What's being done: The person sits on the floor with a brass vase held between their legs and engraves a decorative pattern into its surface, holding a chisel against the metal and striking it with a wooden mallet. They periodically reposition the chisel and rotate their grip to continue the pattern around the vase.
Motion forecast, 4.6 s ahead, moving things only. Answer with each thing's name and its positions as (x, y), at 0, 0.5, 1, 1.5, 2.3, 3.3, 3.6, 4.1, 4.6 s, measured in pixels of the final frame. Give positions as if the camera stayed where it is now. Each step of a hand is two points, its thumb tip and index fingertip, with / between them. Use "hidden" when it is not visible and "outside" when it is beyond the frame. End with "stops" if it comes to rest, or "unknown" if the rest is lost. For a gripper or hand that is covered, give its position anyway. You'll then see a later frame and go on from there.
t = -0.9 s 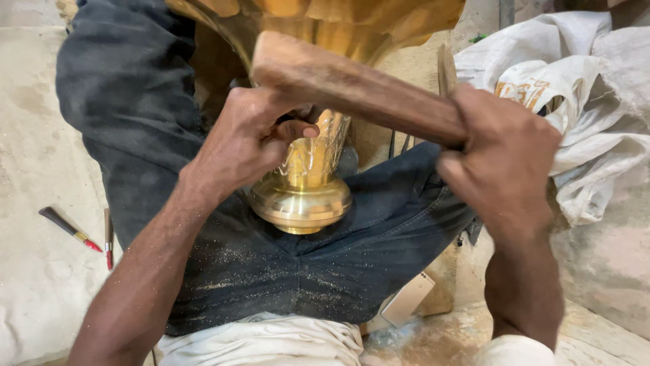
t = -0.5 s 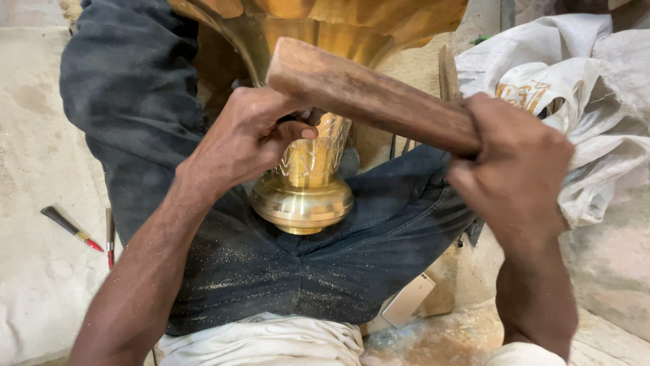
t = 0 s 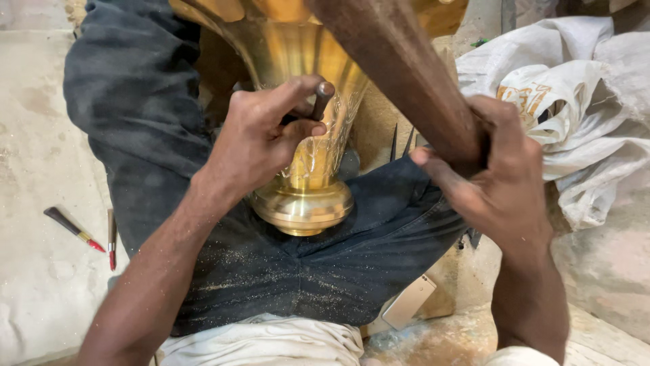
wooden mallet: (406, 71) (426, 60) (396, 84) (366, 83) (374, 91) (354, 49) (342, 72) (349, 77) (354, 66)
metal chisel: (320, 104) (319, 105) (322, 103) (320, 107) (321, 109) (302, 98) (303, 102) (305, 106) (305, 99)
left hand: (323, 124)/(328, 90) (313, 119)/(326, 84) (318, 120)/(322, 97) (317, 121)/(321, 99) (316, 124)/(321, 98) (290, 108)/(299, 97) (302, 107)/(301, 94) (307, 111)/(306, 88) (305, 112)/(305, 84)
right hand: (419, 153)/(463, 110) (439, 120)/(458, 81) (449, 125)/(451, 104) (452, 135)/(457, 106) (448, 135)/(461, 117) (451, 108)/(451, 83) (453, 116)/(452, 79) (447, 103)/(451, 82) (449, 111)/(450, 82)

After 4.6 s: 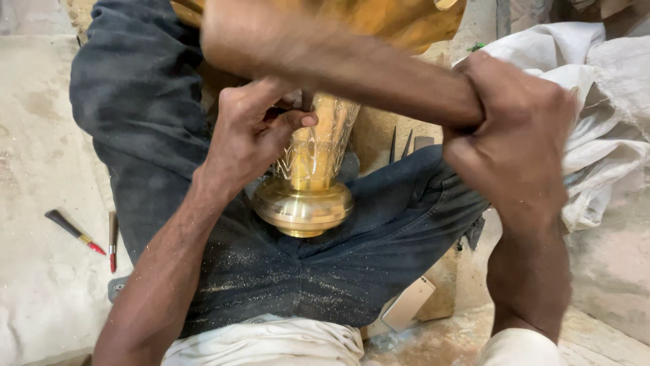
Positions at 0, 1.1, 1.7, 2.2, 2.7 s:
wooden mallet: (355, 69) (331, 64) (423, 50) (442, 50) (390, 45)
metal chisel: (307, 101) (295, 98) stops
right hand: (447, 112)/(447, 85) (444, 100)/(447, 72) (416, 94)/(417, 57) (415, 96)/(425, 71) (434, 112)/(435, 83)

